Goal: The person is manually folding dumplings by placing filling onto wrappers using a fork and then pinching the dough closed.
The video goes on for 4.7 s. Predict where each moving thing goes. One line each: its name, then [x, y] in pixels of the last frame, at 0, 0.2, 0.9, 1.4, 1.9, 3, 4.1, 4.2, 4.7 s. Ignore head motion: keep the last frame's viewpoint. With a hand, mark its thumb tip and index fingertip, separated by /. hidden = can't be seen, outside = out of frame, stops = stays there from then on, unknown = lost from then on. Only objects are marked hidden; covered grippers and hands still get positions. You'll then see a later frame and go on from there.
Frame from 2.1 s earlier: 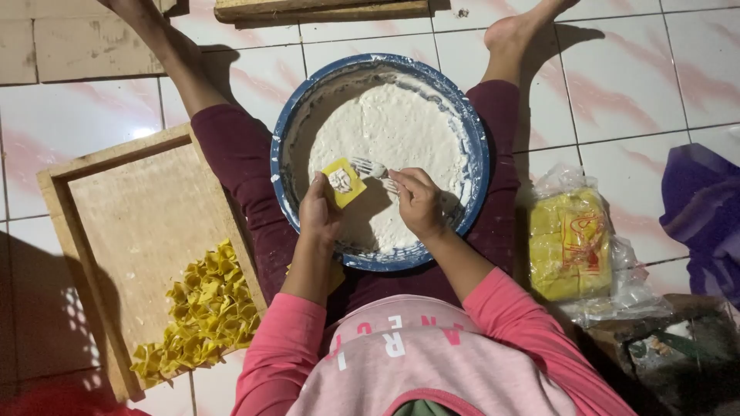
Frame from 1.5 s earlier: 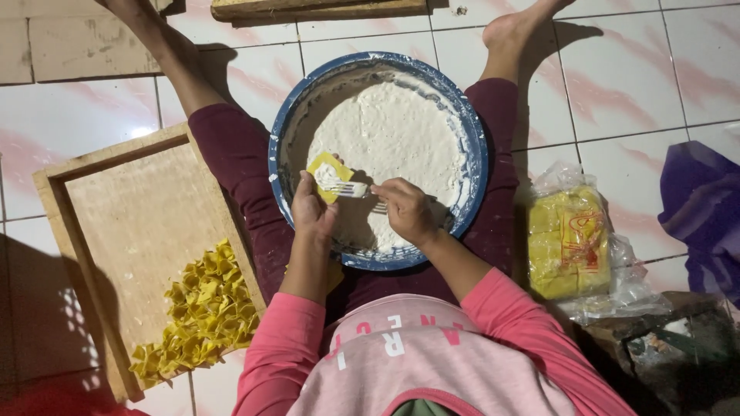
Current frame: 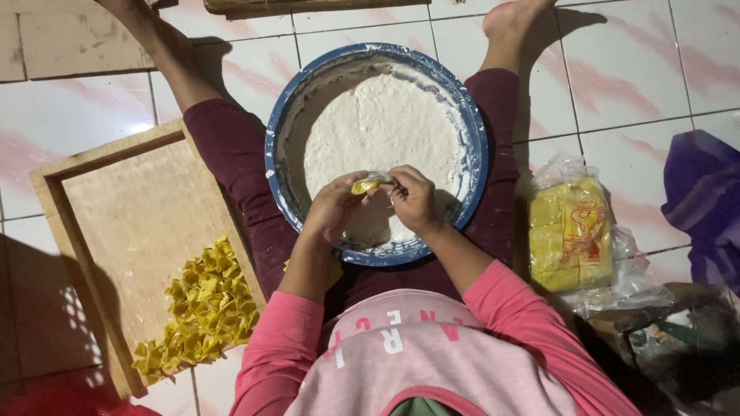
metal fork: [391, 180] [393, 182] [381, 193] [390, 178] [396, 176] [388, 179] [393, 176] stops
left hand: [351, 179]/[363, 174] [358, 186]/[365, 178] [366, 204]/[367, 188] [357, 189]/[361, 181] [359, 188]/[361, 181] [374, 199]/[375, 178] [372, 197]/[371, 175] [373, 197]/[374, 181] [375, 196]/[373, 189]
right hand: [380, 182]/[384, 180] [381, 183]/[385, 182] [373, 192]/[375, 192] [385, 181]/[384, 179] [383, 177]/[390, 197] [381, 196]/[379, 191] [382, 179]/[381, 182] stops

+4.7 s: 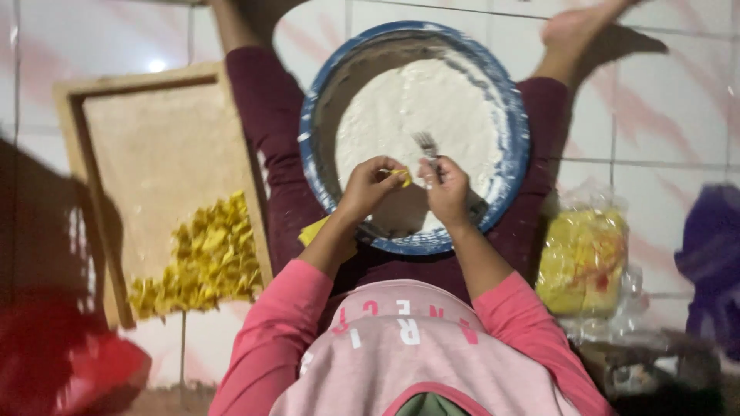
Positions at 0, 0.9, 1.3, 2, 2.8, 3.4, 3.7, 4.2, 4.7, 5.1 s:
metal fork: [434, 161] [421, 164] [422, 166] [420, 165] [419, 164] [411, 172] [404, 192] [394, 210] [350, 232] [352, 231]
yellow dumpling wrapper: [400, 176] [159, 264] [174, 258] [165, 262] hidden hidden hidden hidden hidden hidden
small stack of yellow wrappers: [319, 235] [319, 235] [319, 235] [319, 235] [319, 235] [319, 235] [319, 235] [331, 240] [335, 253] [337, 249]
left hand: [406, 179]/[403, 172] [167, 265]/[160, 264] [177, 257]/[171, 254] [168, 268]/[160, 255] [189, 293]/[189, 289] [263, 256]/[261, 254] [337, 253]/[334, 246] [352, 251]/[343, 248] [325, 252]/[327, 249] [308, 249]/[312, 248]
right hand: [421, 161]/[420, 168] [411, 168]/[411, 169] [412, 169]/[411, 170] [410, 169]/[410, 172] [410, 168]/[411, 171] [408, 183]/[413, 174] [407, 203]/[404, 195] [395, 220]/[392, 214] [340, 252]/[344, 240] [338, 247]/[343, 234]

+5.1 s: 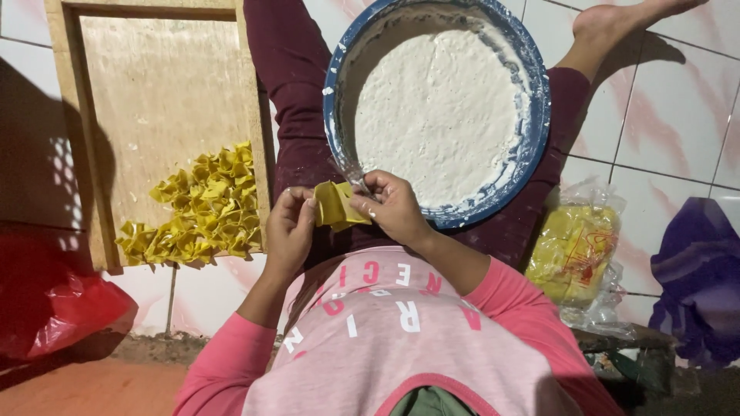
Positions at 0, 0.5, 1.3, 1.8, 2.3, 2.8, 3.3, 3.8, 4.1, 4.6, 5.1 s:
metal fork: [364, 188] [363, 189] [384, 181] [374, 185] [431, 192] [427, 203] [424, 205] [427, 205] [428, 206] [429, 194] [415, 164]
yellow dumpling wrapper: [327, 203] [333, 196] [278, 188] [326, 193] [303, 193] [325, 182] [339, 177] [338, 178] [338, 178] [353, 171] [384, 150]
left hand: [312, 201]/[316, 200] [344, 210]/[338, 206] [263, 195]/[258, 191] [327, 216]/[327, 211] [280, 192]/[281, 190] [302, 187]/[301, 177] [322, 181]/[326, 166] [320, 180]/[326, 164] [320, 180]/[326, 163] [341, 166]/[346, 153] [360, 139]/[372, 136]
right hand: [347, 203]/[354, 191] [344, 200]/[351, 193] [369, 190]/[374, 175] [362, 197]/[363, 185] [438, 188]/[424, 178] [445, 198]/[428, 203] [441, 202]/[426, 211] [442, 207]/[429, 207] [438, 209]/[427, 209] [434, 200]/[429, 193] [419, 170]/[416, 164]

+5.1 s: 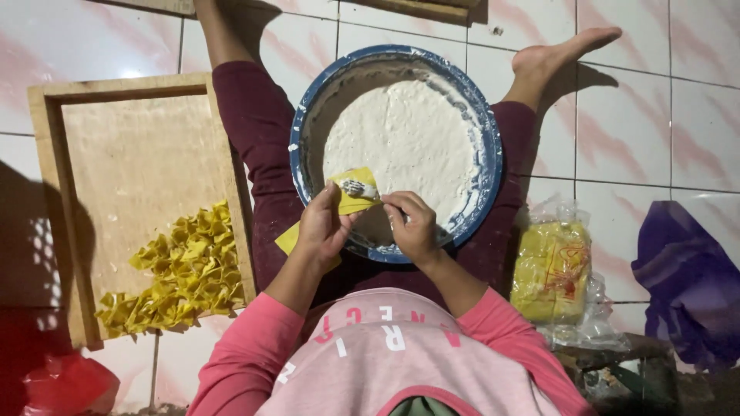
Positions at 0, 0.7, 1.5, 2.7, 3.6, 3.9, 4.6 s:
metal fork: [380, 199] [395, 200] [383, 214] [389, 222] [395, 201] stops
yellow dumpling wrapper: [354, 191] [328, 185] [363, 216] [370, 216] [372, 217] [376, 216] [384, 210]
left hand: [330, 183]/[342, 179] [301, 179]/[317, 170] [359, 207]/[369, 211] [372, 216]/[372, 209] [365, 217]/[367, 208] [368, 219]/[368, 209] [378, 219]/[380, 201]
right hand: [385, 204]/[381, 199] [386, 207]/[388, 199] [367, 218]/[367, 205] [373, 223]/[375, 217] [385, 213]/[388, 218] [391, 200]/[389, 213] [381, 214]/[386, 207]

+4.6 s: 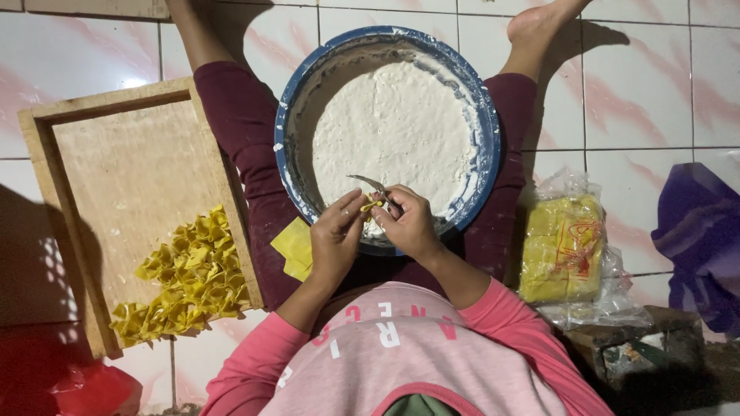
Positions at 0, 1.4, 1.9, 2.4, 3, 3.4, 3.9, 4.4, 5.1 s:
metal fork: [384, 192] [365, 213] [361, 213] [360, 214] [369, 208] [383, 209] [388, 214] [390, 223] [388, 222]
yellow dumpling wrapper: [372, 205] [235, 223] [141, 290] [151, 277] hidden hidden hidden hidden hidden
yellow dumpling wrapper: [295, 239] [295, 239] [295, 239] [295, 239] [295, 239] [305, 225] [301, 226] [309, 189] [316, 165]
left hand: [367, 214]/[366, 196] [240, 229]/[232, 225] [143, 294]/[134, 296] [153, 279]/[145, 279] [178, 254]/[164, 247] [314, 248]/[311, 236] [293, 236]/[294, 231] [296, 184]/[291, 181] [305, 174]/[300, 150]
right hand: [370, 209]/[374, 202] [361, 218]/[358, 211] [359, 219]/[357, 213] [358, 219]/[356, 213] [367, 213]/[363, 206] [385, 214]/[379, 208] [399, 210]/[388, 210] [400, 219]/[391, 223] [399, 222]/[388, 223]

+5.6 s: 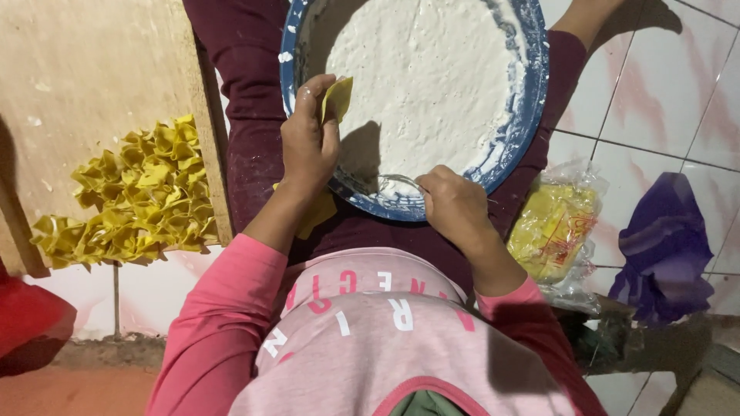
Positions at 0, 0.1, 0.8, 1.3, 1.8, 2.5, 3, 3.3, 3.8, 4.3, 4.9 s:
metal fork: [417, 186] [414, 187] [416, 188] [405, 123] [397, 127] [420, 121] [416, 148] [428, 148] [449, 141] [436, 151] [438, 156]
yellow dumpling wrapper: [336, 99] [337, 100] [329, 100] [363, 108] [359, 105] [348, 95] [394, 124] [395, 127] [398, 132] [396, 138] [395, 143]
left hand: [326, 121]/[328, 80] [327, 117]/[330, 79] [325, 106]/[329, 75] [338, 96]/[351, 91] [330, 90]/[348, 87] [319, 89]/[342, 74] [385, 106]/[405, 115] [389, 112]/[404, 129] [396, 131]/[405, 124] [402, 140]/[405, 130] [405, 145]/[409, 133]
right hand: [429, 187]/[421, 186] [427, 189]/[417, 185] [424, 194]/[416, 186] [407, 132]/[407, 127] [403, 136]/[397, 128] [419, 132]/[419, 125] [406, 145]/[408, 139] [404, 149]/[413, 134] [421, 135]/[424, 134] [417, 143]/[415, 139] [422, 149]/[414, 144]

